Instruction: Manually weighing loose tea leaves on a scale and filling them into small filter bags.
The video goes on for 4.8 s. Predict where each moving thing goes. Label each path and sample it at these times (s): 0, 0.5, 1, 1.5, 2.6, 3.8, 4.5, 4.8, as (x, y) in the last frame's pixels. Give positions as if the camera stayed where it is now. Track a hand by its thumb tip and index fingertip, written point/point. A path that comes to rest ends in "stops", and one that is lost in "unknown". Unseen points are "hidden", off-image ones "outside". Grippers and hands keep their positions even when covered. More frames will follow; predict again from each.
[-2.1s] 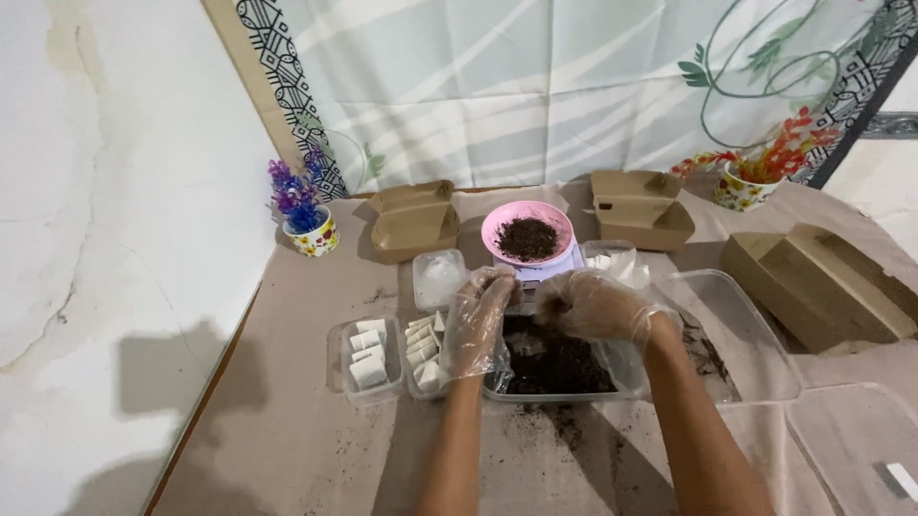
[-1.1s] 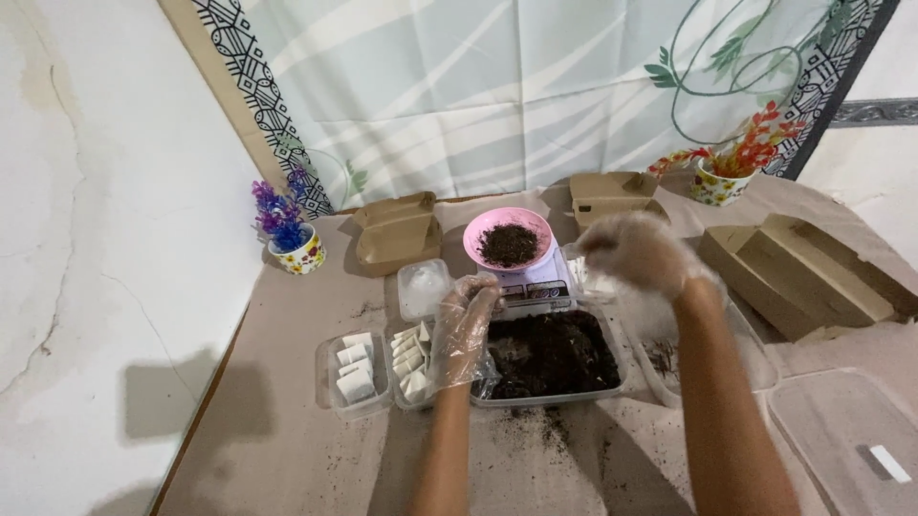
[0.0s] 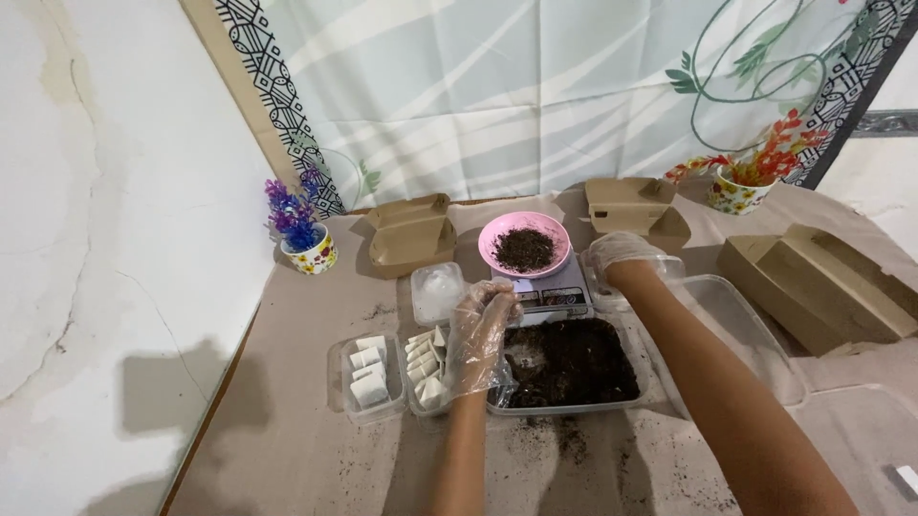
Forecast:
white paper filter bag: hidden hidden hidden (617, 242) (597, 231) (524, 248) (510, 277) (494, 272)
left hand: (518, 290)/(515, 290) (515, 292)/(514, 289) (517, 292)/(515, 289) (518, 290)/(515, 288) (516, 289)/(516, 289) (508, 272)/(508, 260) (489, 235)/(490, 235) (481, 240)/(482, 234)
right hand: (600, 270)/(599, 264) (596, 276)/(597, 268) (605, 263)/(606, 257) (628, 236)/(632, 233) (624, 208)/(616, 200) (517, 272)/(525, 271) (540, 327)/(544, 330) (546, 323)/(530, 310)

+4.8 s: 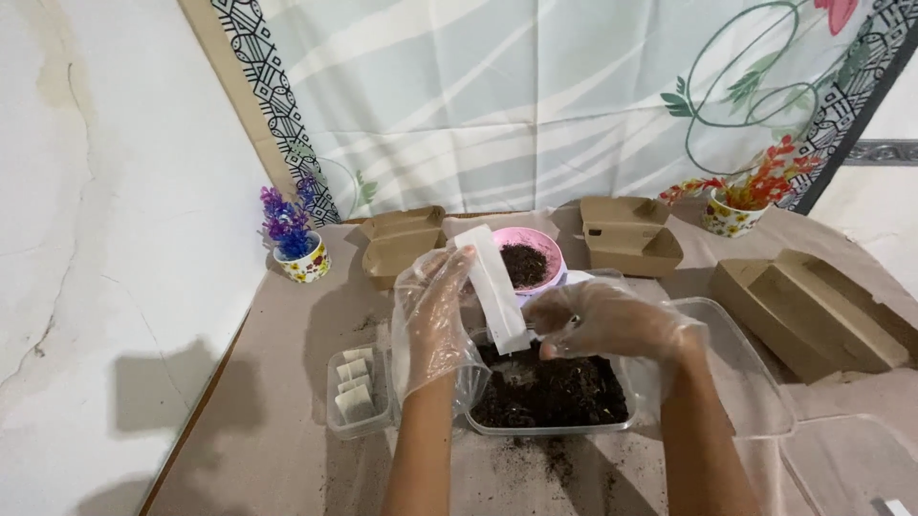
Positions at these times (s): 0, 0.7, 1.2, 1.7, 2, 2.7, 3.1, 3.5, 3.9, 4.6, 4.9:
white paper filter bag: (493, 290) (481, 291) (481, 306) (494, 310) (490, 263) (514, 251) (516, 255) (531, 276) (532, 288) (528, 304) (530, 287)
left hand: (482, 257)/(483, 250) (461, 246)/(460, 243) (471, 246)/(468, 251) (476, 263)/(468, 279) (491, 256)/(485, 253) (508, 242)/(499, 239) (513, 258)/(502, 254) (529, 272)/(519, 269) (538, 278)/(526, 270) (539, 269)/(527, 267) (528, 269)/(513, 260)
right hand: (543, 343)/(529, 328) (531, 346)/(519, 335) (519, 334)/(481, 279) (510, 307)/(495, 296) (510, 281)/(511, 285) (521, 274)/(526, 272) (516, 281)/(525, 269) (538, 263)/(546, 245) (530, 271)/(535, 253) (535, 271)/(536, 253) (546, 262)/(548, 254)

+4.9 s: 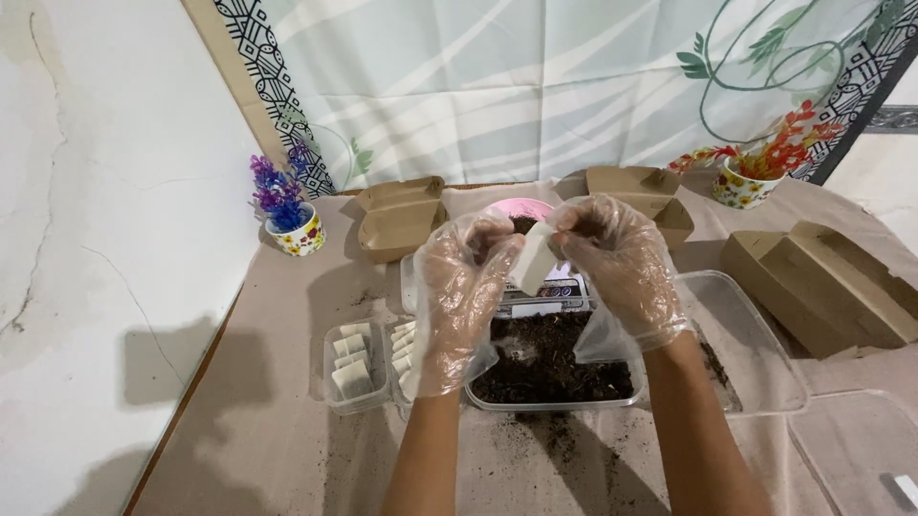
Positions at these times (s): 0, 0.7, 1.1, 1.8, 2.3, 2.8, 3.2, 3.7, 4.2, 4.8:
left hand: (531, 239)/(515, 230) (546, 251)/(535, 261) (553, 248)/(537, 257) (462, 231)/(493, 225) (465, 249)/(482, 240) (429, 246)/(511, 237) (430, 233)/(497, 221) (427, 241)/(521, 228) (431, 244)/(522, 232) (436, 241)/(519, 227)
right hand: (551, 233)/(552, 224) (530, 243)/(527, 240) (524, 245)/(523, 245) (522, 255)/(517, 245) (521, 251)/(517, 246) (515, 251)/(522, 248) (527, 247)/(530, 245) (530, 249)/(522, 252) (511, 241)/(515, 244) (539, 251)/(535, 248)

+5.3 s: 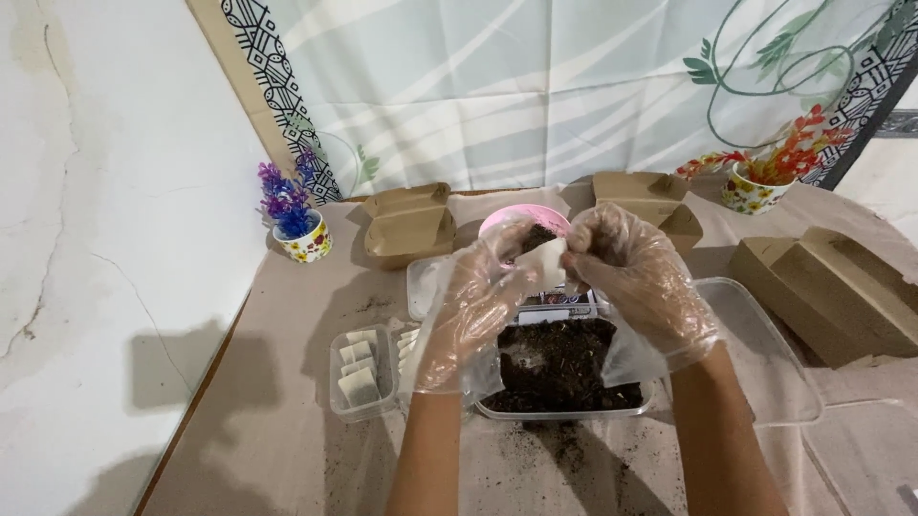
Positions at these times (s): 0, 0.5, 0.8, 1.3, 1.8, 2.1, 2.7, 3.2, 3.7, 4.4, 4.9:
white paper filter bag: (544, 265) (538, 269) (542, 268) (541, 266) (548, 264) (555, 260) (558, 256) (563, 241) (552, 244) (542, 243) (537, 247)
left hand: (434, 244)/(512, 229) (445, 232)/(514, 217) (457, 247)/(520, 230) (469, 247)/(523, 230) (476, 260)/(522, 244) (486, 257)/(528, 243) (500, 258)/(536, 245) (474, 250)/(539, 250) (473, 233)/(531, 235) (464, 245)/(523, 228) (476, 273)/(496, 239)
right hand: (564, 255)/(560, 248) (563, 248)/(552, 247) (554, 239)/(553, 242) (556, 251)/(553, 247) (557, 248)/(555, 248) (555, 260)/(565, 264) (554, 276)/(555, 273) (555, 262)/(548, 246) (548, 263)/(556, 259) (544, 261)/(565, 271) (558, 251)/(566, 257)

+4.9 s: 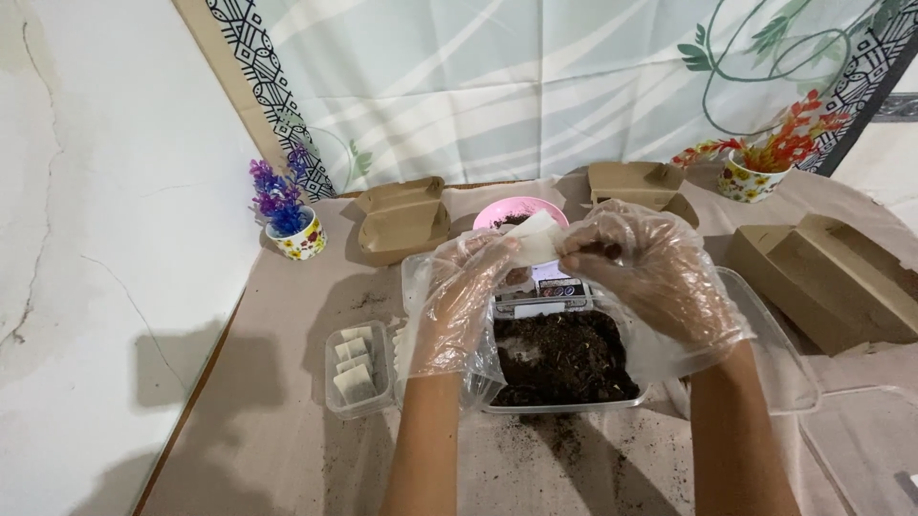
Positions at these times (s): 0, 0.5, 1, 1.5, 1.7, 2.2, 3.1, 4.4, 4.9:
white paper filter bag: (532, 241) (523, 237) (512, 231) (504, 228) (505, 229) (500, 236) (532, 266) (544, 279) (547, 281)
left hand: (472, 269)/(491, 234) (483, 266)/(497, 239) (461, 249)/(477, 222) (481, 244)/(492, 227) (488, 257)/(502, 225) (454, 241)/(477, 230) (496, 269)/(513, 263) (523, 275)/(505, 277) (522, 279)/(501, 281)
right hand: (554, 245)/(562, 251) (577, 332)/(549, 306) (547, 239)/(536, 224) (513, 237)/(509, 218) (512, 225)/(512, 218) (532, 231)/(533, 219) (566, 222)/(558, 225) (571, 266)/(554, 261) (576, 271)/(562, 261)

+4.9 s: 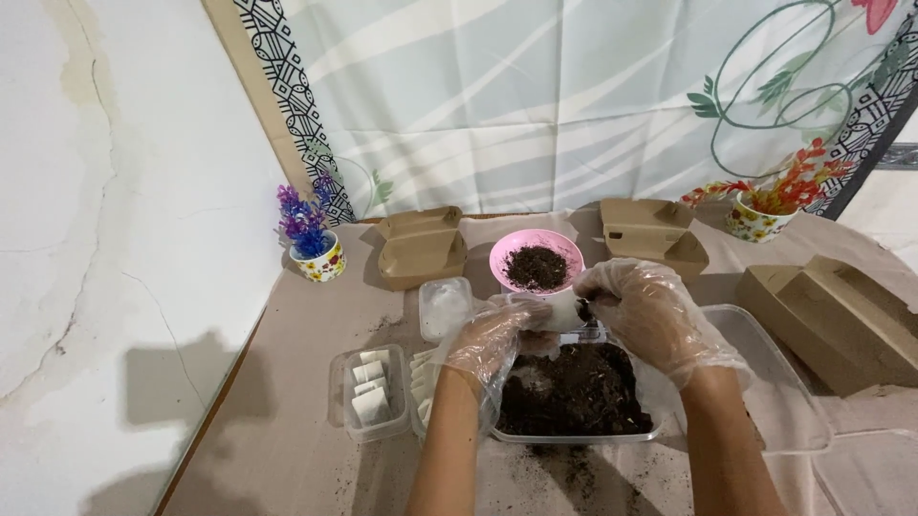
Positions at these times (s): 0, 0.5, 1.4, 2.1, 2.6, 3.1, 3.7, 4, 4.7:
white paper filter bag: (561, 311) (563, 312) (522, 272) (517, 274) (524, 279) (553, 298) (558, 304) (562, 309) (566, 313)
left hand: (537, 308)/(516, 309) (531, 309)/(534, 302) (512, 273)/(508, 277) (501, 274)/(502, 279) (504, 278)/(503, 281) (525, 290)/(527, 286) (530, 307)/(543, 292) (529, 298)/(550, 287) (526, 304)/(555, 296)
right hand: (590, 303)/(576, 293) (583, 300)/(574, 295) (566, 280)/(561, 279) (544, 261)/(539, 260) (548, 242)/(549, 232) (588, 268)/(582, 264) (589, 290)/(568, 282) (597, 297)/(573, 286) (588, 301)/(579, 295)

